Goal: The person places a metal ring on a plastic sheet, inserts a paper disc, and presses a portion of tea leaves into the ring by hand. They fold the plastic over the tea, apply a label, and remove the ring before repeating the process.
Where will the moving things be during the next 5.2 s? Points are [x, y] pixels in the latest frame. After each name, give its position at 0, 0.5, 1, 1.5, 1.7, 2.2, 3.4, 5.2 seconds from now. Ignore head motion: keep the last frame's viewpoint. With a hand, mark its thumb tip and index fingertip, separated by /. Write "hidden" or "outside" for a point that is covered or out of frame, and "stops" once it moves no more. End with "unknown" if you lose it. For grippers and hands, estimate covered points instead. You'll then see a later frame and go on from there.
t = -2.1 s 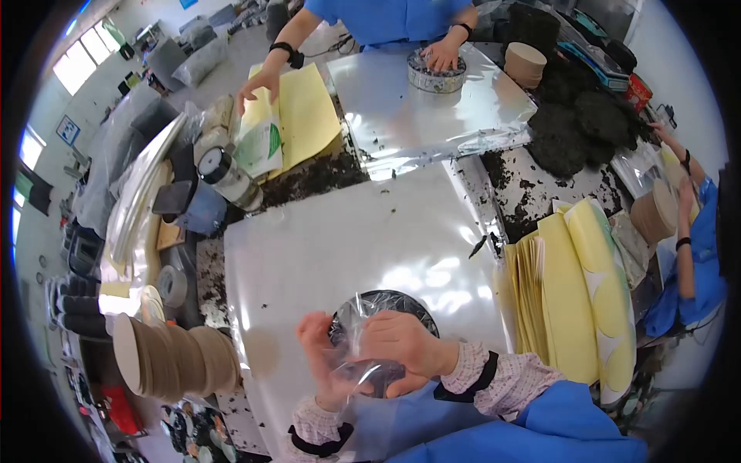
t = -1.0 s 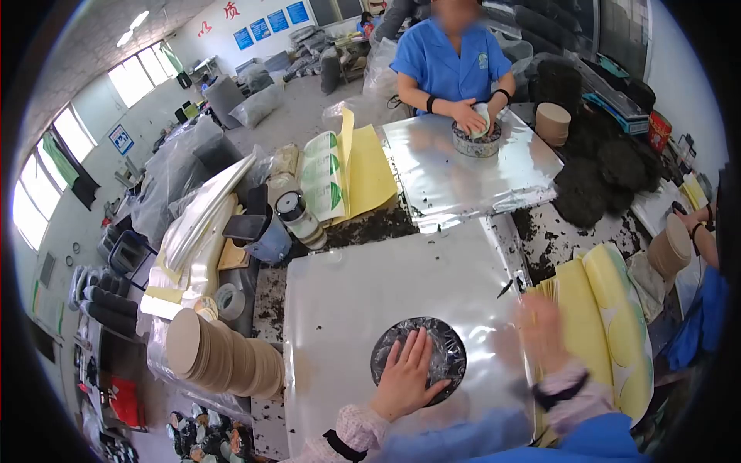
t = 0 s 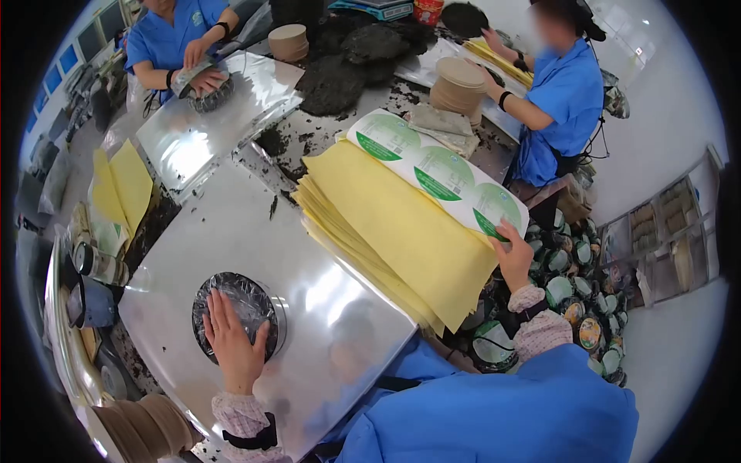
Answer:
metal ring mold: [241, 318] [241, 318] [241, 318] [241, 318] [241, 318] [238, 325] [275, 348] hidden
round green label: [498, 213] [498, 209] [474, 215] [183, 326] [177, 321] [202, 338] hidden hidden
clear plastic sheet: hidden hidden hidden hidden hidden [182, 297] [221, 338] [245, 320]
left hand: [263, 326]/[221, 295] [260, 326]/[219, 296] [264, 326]/[218, 296] [260, 330]/[238, 303] [209, 336]/[183, 310] [263, 326]/[219, 300] [277, 461]/[271, 460] unknown
right hand: [492, 241]/[496, 229] [491, 220]/[498, 223] [463, 203]/[474, 178] [207, 300]/[202, 282] [210, 324]/[193, 298] [218, 290]/[208, 280] [314, 373]/[303, 353] unknown

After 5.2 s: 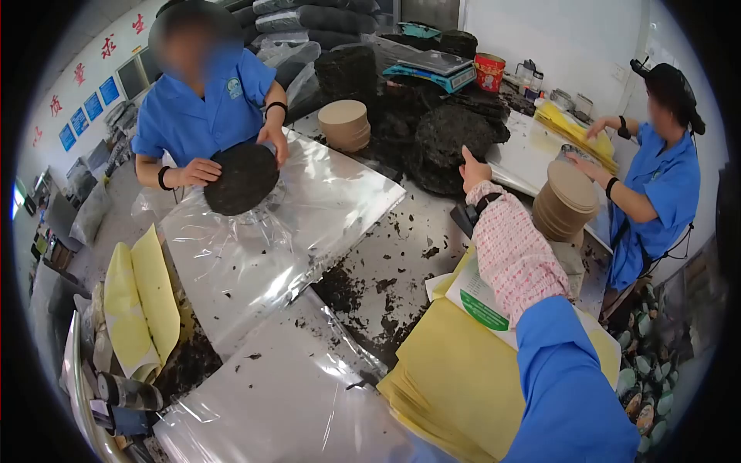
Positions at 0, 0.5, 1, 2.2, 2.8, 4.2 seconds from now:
clear plastic sheet: [284, 399] [284, 399] [284, 399] [284, 399] [284, 399] outside
dark pressed tea disc: hidden [347, 215] [289, 369] outside hidden hidden
dark pressed tea disc: hidden hidden [314, 383] [281, 386] outside outside

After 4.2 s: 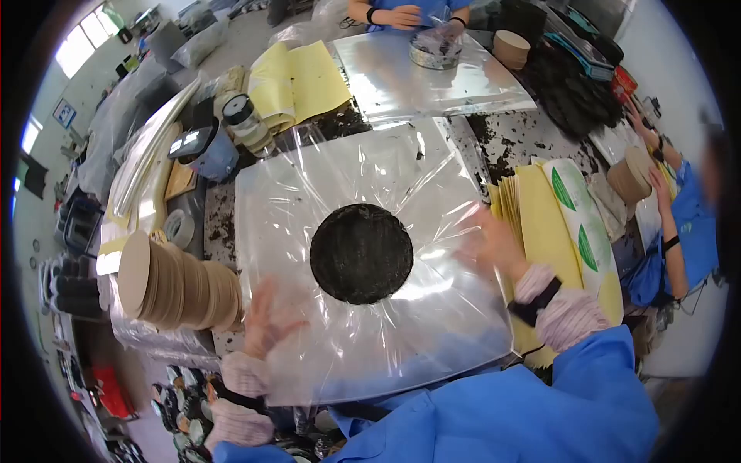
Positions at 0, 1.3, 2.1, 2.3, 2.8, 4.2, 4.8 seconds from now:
metal ring mold: [367, 255] [367, 255] [367, 255] [367, 255] [367, 255] [367, 255] [365, 288]
round green label: [593, 244] [593, 244] [593, 244] [597, 241] [596, 242] [367, 254] [359, 250]
left hand: [299, 309]/[284, 284] [381, 266]/[363, 236] [392, 273]/[368, 227] [391, 274]/[370, 225] unknown
right hand: [458, 253]/[463, 206] [383, 246]/[373, 233] [452, 245]/[453, 239] [572, 252]/[575, 246] [584, 253]/[586, 249] [345, 278]/[332, 236] [391, 241]/[376, 224]

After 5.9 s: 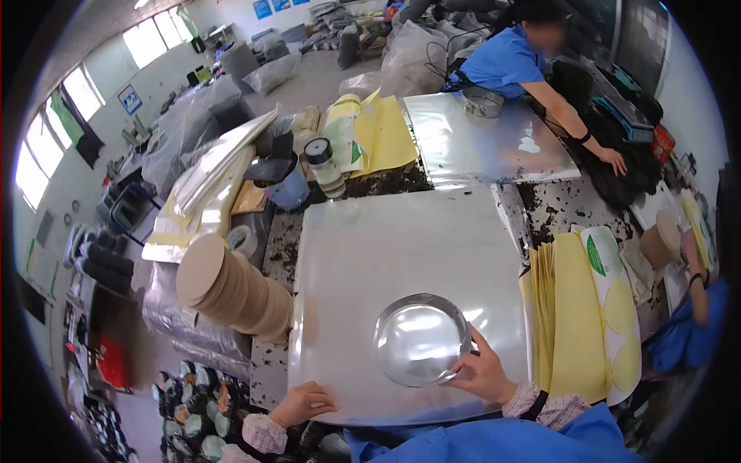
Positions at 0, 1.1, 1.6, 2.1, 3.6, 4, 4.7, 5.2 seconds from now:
metal ring mold: [423, 340] [402, 332] [399, 341] [415, 299] stops
dark pressed tea disc: hidden [509, 190] [509, 190] [509, 190] [409, 303] [407, 300] [412, 300] hidden
dark pressed tea disc: hidden [549, 190] [549, 190] [549, 190] [549, 190] [549, 190] [539, 160] [415, 290]
left hand: [337, 410]/[330, 406] [355, 282]/[353, 262] [307, 363]/[304, 353] [243, 351]/[245, 336] [407, 334]/[390, 270] [407, 328]/[397, 281] [404, 296]/[394, 266] [384, 291]/[376, 267]
right hand: [445, 386]/[456, 372] [423, 379]/[432, 363] [424, 386]/[423, 362] [496, 413]/[494, 397] [434, 311]/[426, 258] [426, 305]/[430, 266] [546, 203]/[545, 175] [398, 324]/[394, 277]

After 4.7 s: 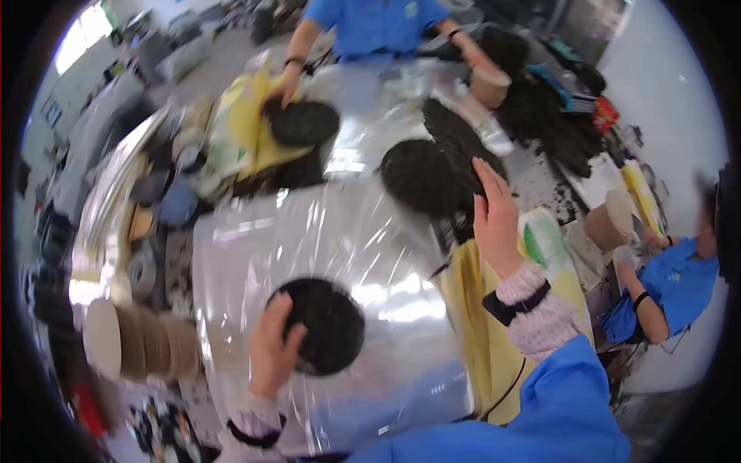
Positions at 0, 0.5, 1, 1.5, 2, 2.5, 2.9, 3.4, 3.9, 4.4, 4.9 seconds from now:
clear plastic sheet: [324, 318] [324, 318] [324, 318] [324, 318] [314, 311] [314, 319] [321, 283] [312, 318] [318, 335] [311, 337] [307, 335]
dark pressed tea disc: [461, 148] [309, 328] [313, 322] [316, 324] [311, 332] [309, 339] stops
left hand: [300, 334]/[283, 299] [277, 329]/[261, 303] [315, 326]/[322, 297] [254, 281]/[244, 265] [235, 390]/[228, 371] [300, 391]/[271, 350] [322, 349]/[308, 343] [311, 341]/[277, 298] [315, 363]/[300, 340] [332, 367]/[306, 320] [335, 354]/[306, 315]
right hand: [471, 204]/[469, 169] [297, 371]/[280, 319] [303, 362]/[294, 319] [300, 360]/[287, 312] [303, 368]/[281, 326] [392, 326]/[412, 289] [399, 357]/[418, 300] [315, 347]/[296, 324] [316, 319]/[312, 310] [322, 362]/[310, 342] [425, 300]/[428, 296]

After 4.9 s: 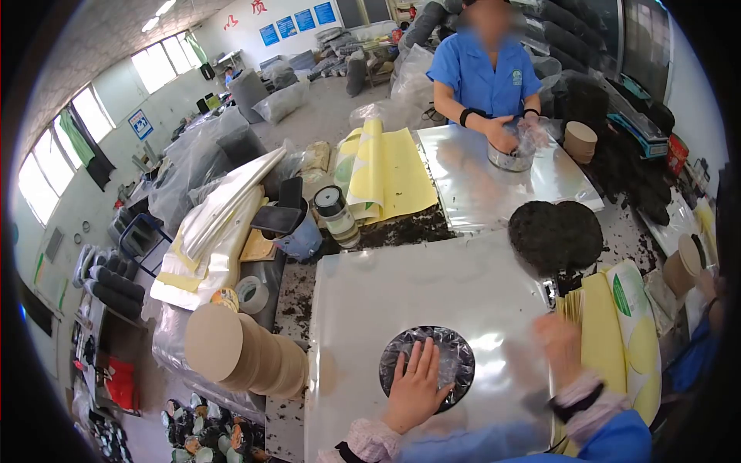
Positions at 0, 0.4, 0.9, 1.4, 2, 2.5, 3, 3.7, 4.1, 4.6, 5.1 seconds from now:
metal ring mold: [427, 370] [427, 370] [427, 370] [427, 370] [427, 370] [427, 370] [427, 370] [427, 370] [423, 374] [446, 417] [456, 407]
round green label: [628, 289] [627, 289] [627, 290] [630, 290] [631, 292] [631, 291] [483, 355] [424, 370] [422, 371] [430, 373] hidden
label backing sheet: [639, 341] [635, 326] [633, 329] [638, 323] [639, 333] [642, 337] [637, 342] stops
left hand: [452, 384]/[434, 349] [451, 387]/[434, 349] [452, 387]/[434, 349] [448, 388]/[438, 348] [449, 388]/[436, 349] [448, 388]/[438, 349] [449, 387]/[441, 354] [407, 374]/[404, 350] [457, 390]/[441, 353] [389, 381]/[378, 365] outside
right hand: [537, 339]/[539, 335] [628, 304]/[631, 296] [625, 299]/[627, 303] [624, 302]/[624, 298] [616, 309]/[617, 299] [620, 303]/[625, 298] [492, 381]/[503, 339] [407, 379]/[405, 343] [430, 339]/[428, 320] [494, 385]/[486, 372] [488, 421]/[495, 388]

